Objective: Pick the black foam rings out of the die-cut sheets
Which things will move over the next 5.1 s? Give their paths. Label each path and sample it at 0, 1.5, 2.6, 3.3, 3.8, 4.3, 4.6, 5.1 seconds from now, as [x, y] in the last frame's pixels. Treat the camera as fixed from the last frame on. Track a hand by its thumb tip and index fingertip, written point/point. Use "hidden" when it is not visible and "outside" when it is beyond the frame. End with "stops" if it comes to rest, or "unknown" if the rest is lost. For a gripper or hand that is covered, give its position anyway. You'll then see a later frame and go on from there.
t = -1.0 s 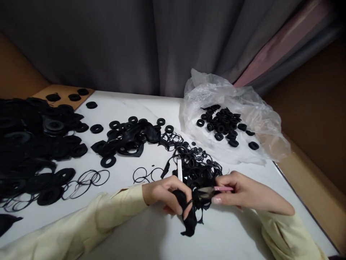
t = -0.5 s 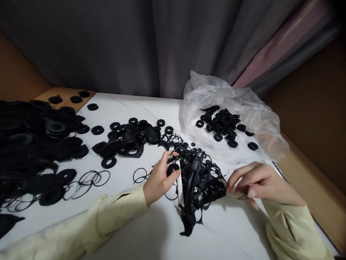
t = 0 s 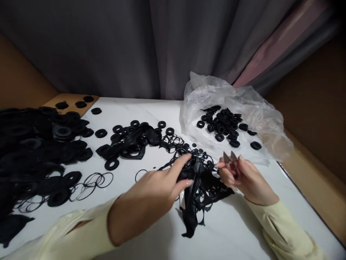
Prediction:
pink-handled snips: [232, 165] [207, 181] [205, 183] [209, 183] [208, 184] [215, 164] [206, 167] [205, 171]
black foam ring: [184, 176] [190, 180] stops
left hand: [183, 180]/[184, 163] [196, 186]/[200, 174] [196, 187]/[200, 176] [196, 187]/[201, 176] [197, 188]/[202, 178] [198, 187]/[200, 176] [196, 186]/[203, 179] [187, 169]/[203, 189]
right hand: [236, 158]/[217, 167] [203, 188]/[208, 188] [202, 189]/[208, 190] [205, 189]/[210, 190] [204, 190]/[210, 192] [211, 166]/[214, 169] [203, 171]/[205, 167] [195, 195]/[190, 170]

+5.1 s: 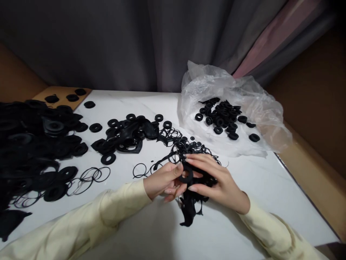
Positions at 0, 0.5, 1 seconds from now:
black foam ring: [185, 174] [211, 121] hidden
left hand: [183, 162]/[200, 181] [185, 159]/[200, 189] [187, 177]/[196, 193]
right hand: [191, 187]/[187, 163] [205, 122]/[203, 114] [168, 134]/[164, 123]

